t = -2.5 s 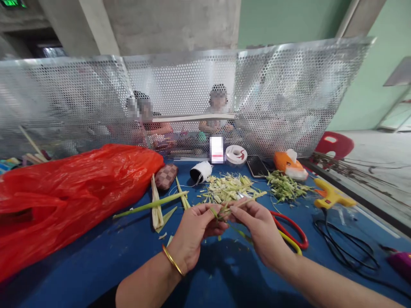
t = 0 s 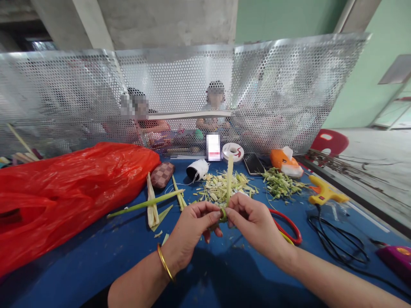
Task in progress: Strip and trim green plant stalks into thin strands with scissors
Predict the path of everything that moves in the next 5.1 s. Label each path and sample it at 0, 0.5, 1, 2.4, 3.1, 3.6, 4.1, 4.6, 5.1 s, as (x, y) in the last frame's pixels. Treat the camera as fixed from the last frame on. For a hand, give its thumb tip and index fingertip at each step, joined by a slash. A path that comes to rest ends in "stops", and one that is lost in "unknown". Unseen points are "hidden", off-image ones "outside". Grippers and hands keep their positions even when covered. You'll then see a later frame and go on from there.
split green palm leaf strip: (224, 214) (223, 211) (218, 215) (220, 216) (222, 215) (230, 224) (238, 237) (242, 246) (229, 229)
left hand: (225, 212)/(223, 216) (228, 216)/(228, 215) (217, 209)/(214, 207) (218, 209)/(212, 206) (224, 219)/(220, 217) (230, 229)/(231, 225) (242, 248)/(243, 244) (247, 260)/(242, 259) (237, 236)/(230, 235)
right hand: (226, 209)/(231, 216) (226, 209)/(231, 216) (230, 220)/(223, 219) (229, 215)/(238, 229) (224, 215)/(234, 218) (229, 209)/(233, 222) (231, 198)/(241, 209) (238, 188)/(242, 193) (231, 205)/(229, 204)

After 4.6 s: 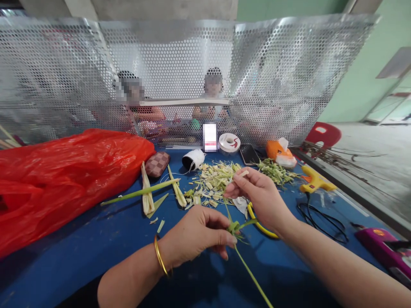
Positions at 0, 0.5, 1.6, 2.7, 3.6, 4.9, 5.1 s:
split green palm leaf strip: (234, 229) (223, 215) (210, 206) (222, 215) (227, 223) (217, 203) (215, 207)
left hand: (239, 242)/(234, 241) (229, 220)/(223, 220) (217, 198)/(210, 199) (228, 226)/(228, 226) (237, 226)/(238, 235) (218, 199)/(217, 206) (215, 198)/(213, 203)
right hand: (232, 175)/(236, 181) (225, 192)/(224, 192) (205, 220)/(212, 238) (221, 205)/(227, 215) (222, 197)/(223, 207) (222, 208)/(226, 217) (223, 212)/(227, 223)

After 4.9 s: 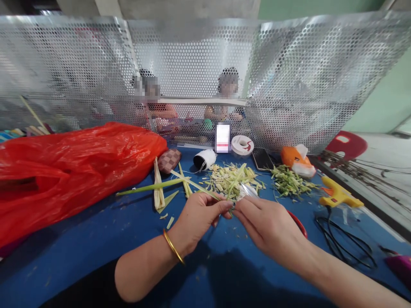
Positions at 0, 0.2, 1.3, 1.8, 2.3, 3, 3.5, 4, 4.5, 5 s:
split green palm leaf strip: (231, 205) (229, 209) (234, 222) (233, 232) (240, 233) (226, 219) (226, 223) (235, 229) (239, 237) (226, 212)
left hand: (234, 201)/(231, 208) (230, 200)/(227, 205) (239, 223)/(237, 229) (230, 242)/(233, 245) (238, 243)/(240, 256) (236, 226)/(235, 211) (239, 229)/(238, 214) (241, 232)/(240, 220) (250, 240)/(245, 240) (229, 214)/(229, 211)
right hand: (237, 211)/(240, 221) (238, 215)/(241, 227) (237, 193)/(240, 213) (224, 220)/(227, 220) (234, 210)/(235, 216) (228, 244)/(225, 250) (226, 245)/(232, 266) (262, 211)/(254, 209) (242, 218)/(248, 228) (236, 221)/(232, 224)

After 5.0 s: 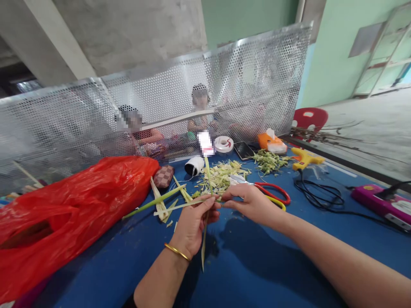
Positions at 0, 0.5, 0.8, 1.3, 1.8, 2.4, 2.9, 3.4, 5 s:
split green palm leaf strip: (214, 198) (211, 200) (207, 197) (228, 217) (226, 209) (222, 205) (222, 210) (222, 206) (211, 205)
left hand: (215, 197)/(217, 197) (215, 198)/(213, 196) (209, 196)/(208, 193) (232, 214)/(230, 216) (224, 204)/(228, 208) (223, 206)/(223, 203) (229, 210)/(230, 211) (223, 204)/(225, 206) (216, 202)/(214, 201)
right hand: (224, 202)/(222, 205) (221, 211)/(224, 221) (231, 181)/(229, 197) (223, 196)/(231, 203) (231, 181)/(236, 191) (220, 212)/(217, 213) (224, 199)/(221, 206) (226, 187)/(222, 196) (219, 226)/(228, 234)

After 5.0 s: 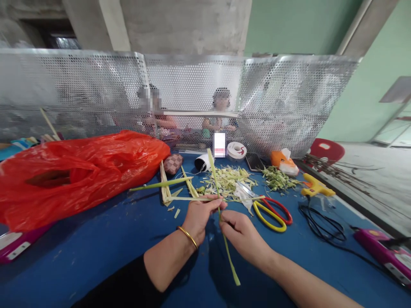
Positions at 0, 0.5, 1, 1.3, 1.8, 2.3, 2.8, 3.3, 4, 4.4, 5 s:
split green palm leaf strip: (219, 201) (220, 220) (221, 215) (221, 216) (225, 196) (233, 196) (237, 190) (237, 195) (220, 200) (228, 216) (213, 207)
left hand: (225, 200)/(222, 198) (231, 207)/(230, 206) unknown
right hand: (222, 222)/(231, 232) (222, 215)/(216, 210) (226, 213)/(225, 221) (228, 214)/(225, 223) (226, 205)/(230, 214) (235, 200)/(241, 210) (239, 198)/(241, 204) (237, 197)/(238, 206) (225, 213)/(230, 227) (231, 209)/(228, 204) (221, 233)/(216, 235)

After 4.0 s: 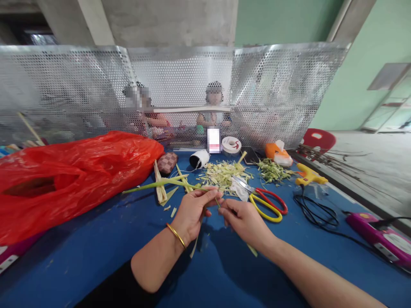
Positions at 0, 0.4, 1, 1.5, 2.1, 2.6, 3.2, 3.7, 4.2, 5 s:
split green palm leaf strip: (215, 197) (223, 212) (208, 203) (210, 204) (215, 205) (214, 201) (211, 199) (219, 208) (226, 210) (216, 201)
left hand: (219, 191)/(218, 189) (232, 220)/(232, 228) (214, 190)/(214, 192) (216, 194)/(218, 195) (219, 196)/(221, 196) (215, 192)/(218, 194) (209, 191)/(212, 190) (225, 201)/(224, 202) (234, 206)/(233, 210) (220, 193)/(218, 196)
right hand: (221, 209)/(227, 222) (226, 204)/(223, 200) (218, 230)/(213, 232) (208, 231)/(205, 232) (227, 193)/(230, 202) (221, 198)/(227, 207) (222, 208)/(212, 209) (225, 201)/(225, 209) (230, 196)/(237, 209) (232, 195)/(228, 195)

